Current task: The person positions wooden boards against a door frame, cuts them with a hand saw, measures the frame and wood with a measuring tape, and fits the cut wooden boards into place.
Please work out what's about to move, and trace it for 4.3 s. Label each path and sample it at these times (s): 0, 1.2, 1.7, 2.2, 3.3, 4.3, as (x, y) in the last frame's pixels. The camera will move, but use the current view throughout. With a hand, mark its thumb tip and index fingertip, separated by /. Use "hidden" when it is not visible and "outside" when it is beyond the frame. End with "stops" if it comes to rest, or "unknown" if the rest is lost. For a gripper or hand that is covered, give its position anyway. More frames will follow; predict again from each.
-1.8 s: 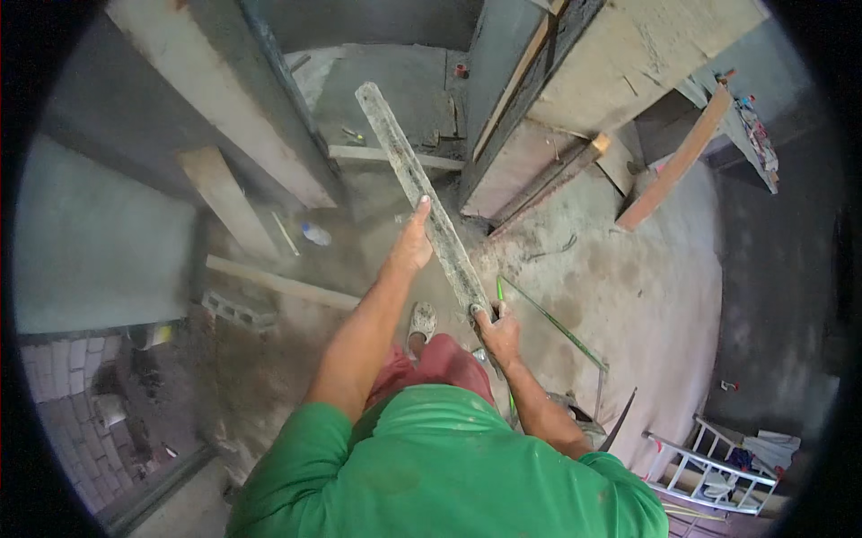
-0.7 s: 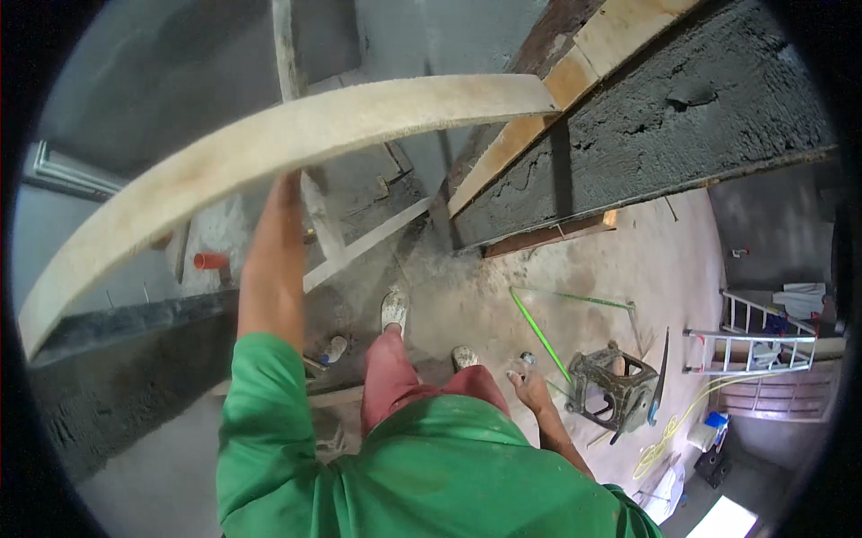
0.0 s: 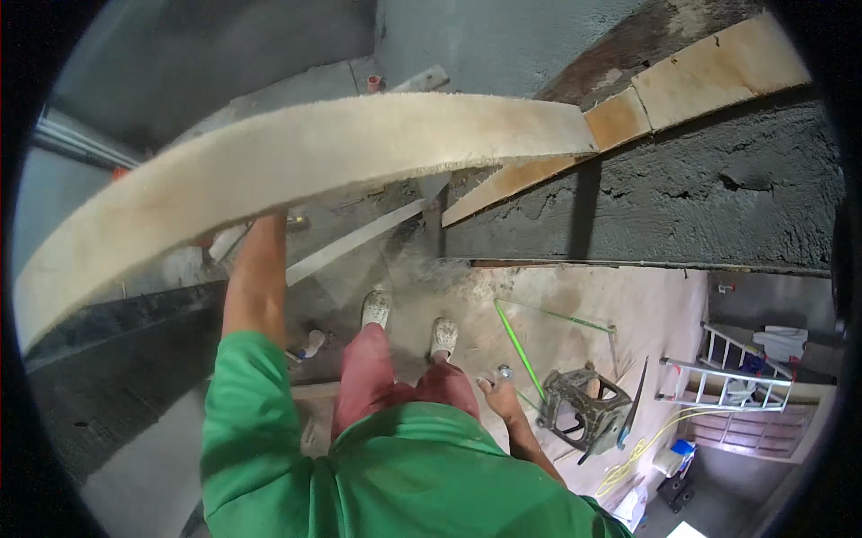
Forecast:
cement-stained wooden board: (420, 83) (310, 229) (326, 231) (321, 238) (336, 260) (557, 421)
left hand: (302, 184)/(300, 169) (328, 234)/(331, 218) (282, 262)/(282, 261) (241, 270)/(254, 254) (217, 238)/(233, 220) (570, 378)/(570, 374)
right hand: (480, 382)/(486, 373) (380, 230)/(368, 204) (389, 230)/(375, 209) (381, 237)/(366, 214) (381, 287)/(382, 259) (535, 468)/(550, 456)

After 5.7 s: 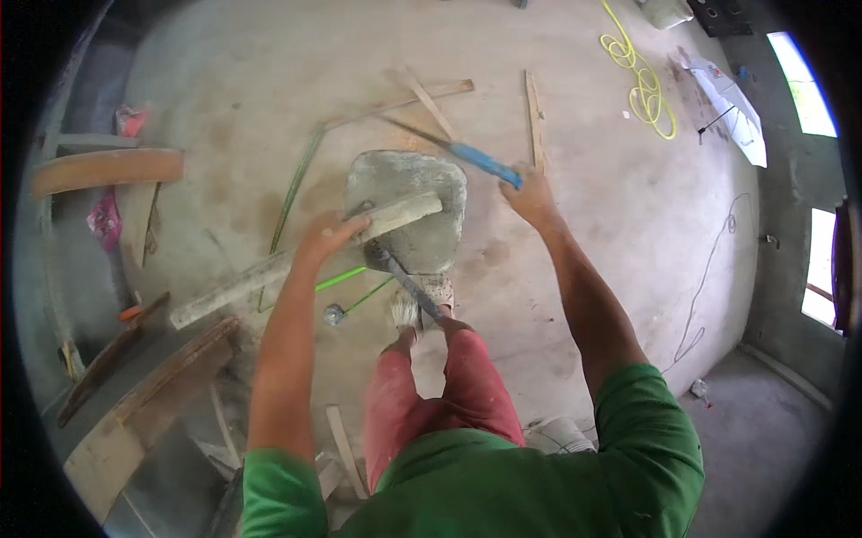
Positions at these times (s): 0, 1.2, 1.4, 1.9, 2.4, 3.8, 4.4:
cement-stained wooden board: (307, 258) (381, 205) (384, 203) (378, 202) (376, 198) (405, 214) (403, 220)
hand saw with blue handle: (451, 148) (486, 147) (491, 138) (459, 121) (470, 100) (480, 78) (483, 105)
left hand: (366, 222)/(351, 230) (440, 159)/(422, 155) (440, 161)/(425, 156) (442, 175)/(420, 152) (436, 182)/(415, 157) (459, 186)/(440, 161) (455, 187)/(437, 161)
right hand: (499, 190)/(501, 177) (526, 228)/(529, 212) (543, 242)/(545, 223) (498, 185)/(500, 166) (522, 212)/(524, 196) (555, 201)/(552, 182) (545, 197)/(543, 182)

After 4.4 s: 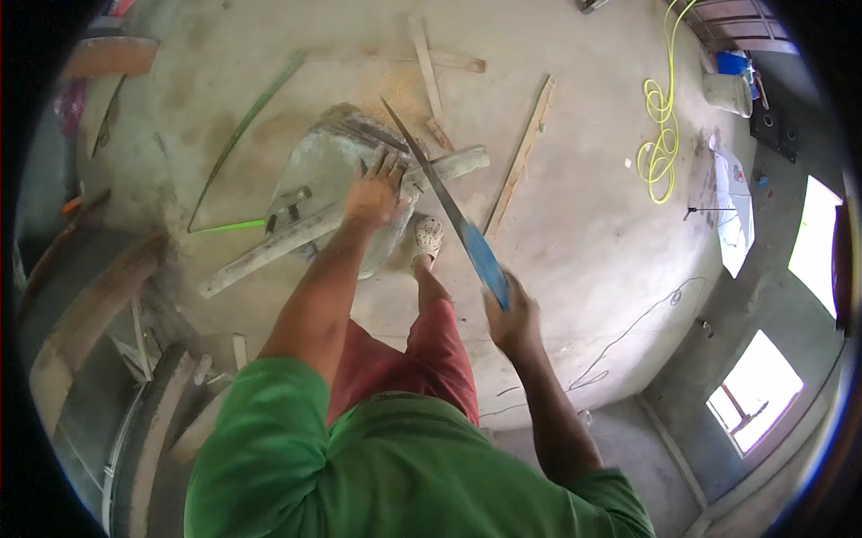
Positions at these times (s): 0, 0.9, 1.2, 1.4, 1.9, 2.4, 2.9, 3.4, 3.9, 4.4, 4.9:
cement-stained wooden board: (339, 215) (347, 206) (347, 205) (347, 204) (346, 205) (344, 208) (341, 214) (341, 211) (341, 210) (340, 213) (314, 218)
hand saw with blue handle: (453, 213) (425, 132) (481, 245) (426, 129) (423, 129) (433, 157) (451, 199) (484, 247) (487, 256) (482, 254) (488, 210)
right hand: (487, 282)/(496, 259) (453, 197)/(465, 180) (517, 320)/(524, 294) (456, 202)/(467, 185) (460, 213)/(470, 194) (477, 233)/(485, 216) (499, 276)/(507, 255) (523, 329)/(532, 308) (523, 338)/(532, 316) (517, 331)/(526, 310) (511, 282)/(521, 265)

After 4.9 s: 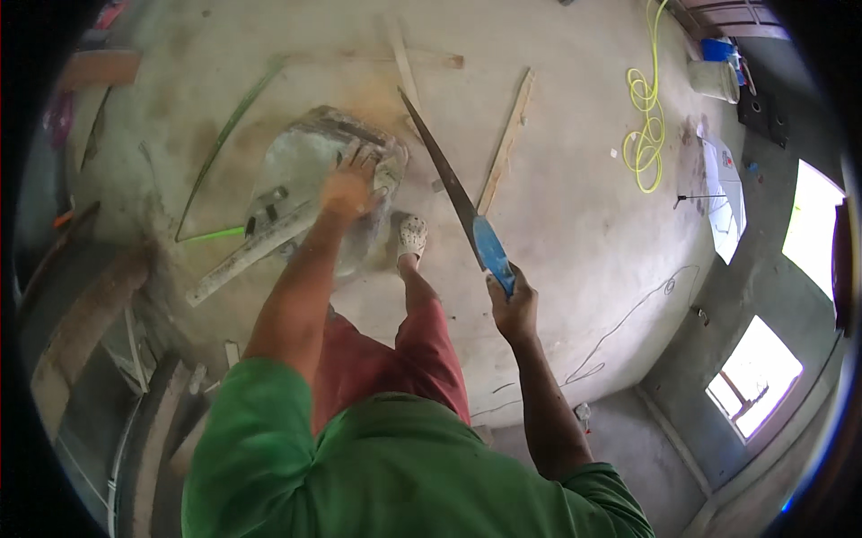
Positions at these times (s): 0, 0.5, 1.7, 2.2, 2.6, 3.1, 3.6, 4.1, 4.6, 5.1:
cement-stained wooden board: (290, 226) (238, 264) (165, 432) (133, 411) (120, 405) (114, 397) (115, 400) (116, 409) stops
hand saw with blue handle: (461, 204) (433, 113) hidden hidden hidden hidden hidden hidden hidden hidden
left hand: (381, 195)/(372, 159) (309, 201)/(274, 160) (154, 441)/(157, 421) (126, 414)/(131, 402) (118, 404)/(122, 396) (109, 409)/(115, 403) (110, 418)/(114, 409) (111, 419)/(121, 413) (108, 438)/(113, 430) (111, 429)/(118, 424)
right hand: (489, 277)/(500, 258) (457, 192)/(465, 162) (198, 434)/(176, 416) (144, 413)/(135, 394) (122, 410)/(111, 393) (105, 370)/(100, 362) (110, 364)/(110, 356) (113, 394)/(109, 380) (113, 369)/(108, 361) (114, 388)/(102, 380)

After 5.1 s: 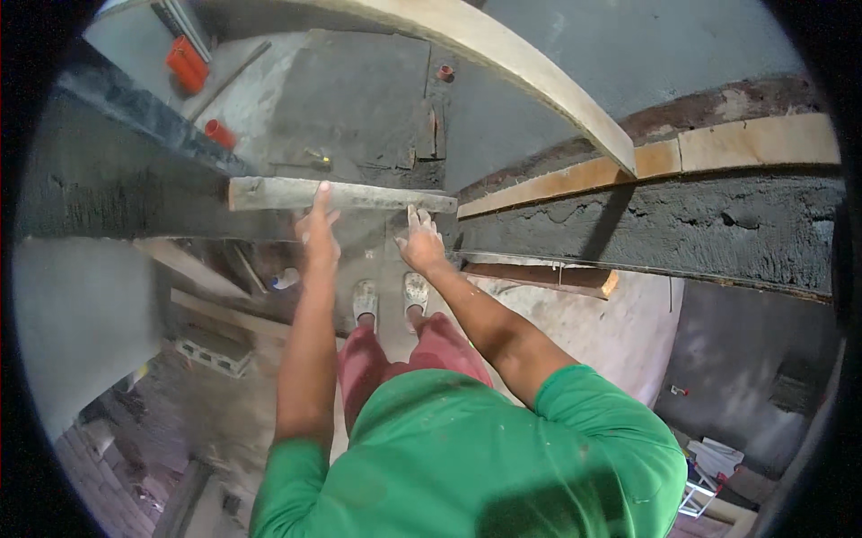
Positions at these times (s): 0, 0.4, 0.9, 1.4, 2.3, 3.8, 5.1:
cement-stained wooden board: (343, 196) (359, 186) (364, 183) (360, 184) (366, 191) (396, 190) (406, 182)
left hand: (327, 189)/(310, 186) (339, 175)/(329, 177) (349, 171)/(347, 175) (343, 172)/(344, 178) (329, 164)/(335, 172) (325, 178)/(336, 181) (322, 178)/(331, 180)
right hand: (399, 241)/(415, 205) (416, 249)/(429, 214) (428, 258)/(437, 227) (422, 232)/(431, 205) (411, 233)/(419, 196) (448, 197)/(446, 182) (440, 185)/(437, 173)

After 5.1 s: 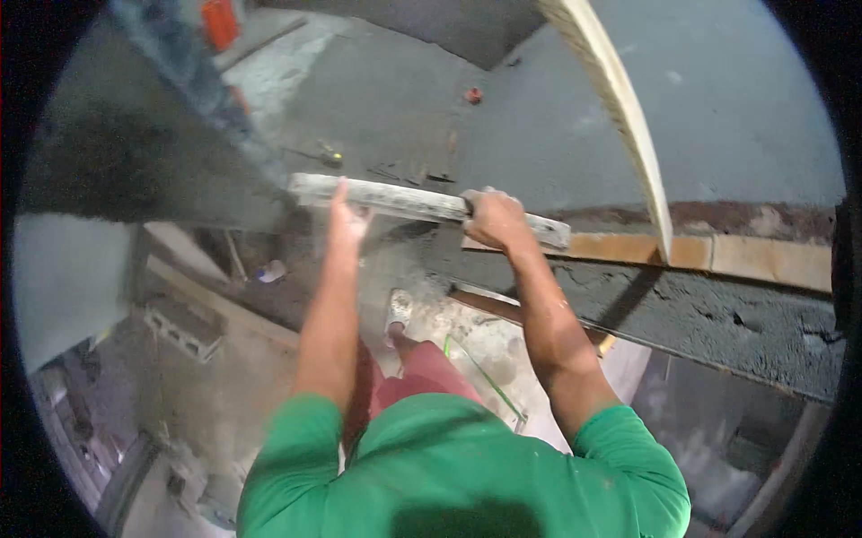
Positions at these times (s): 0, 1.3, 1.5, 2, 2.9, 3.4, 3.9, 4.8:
cement-stained wooden board: (431, 206) (402, 212) (405, 224) (390, 215) (373, 203) (384, 208) (373, 195) (361, 185)
left hand: (341, 180)/(347, 183) (351, 190)/(356, 191) (349, 195)/(355, 195) (372, 203)/(371, 204) (341, 191)/(348, 186) (346, 194)/(353, 190) (355, 189)/(357, 184) (293, 163)/(298, 155)
right hand: (470, 219)/(467, 204) (450, 229)/(449, 209) (445, 246)/(447, 229) (443, 280)/(450, 258) (443, 230)/(437, 213) (450, 232)/(446, 215) (451, 226)/(446, 212) (452, 222)/(450, 211)

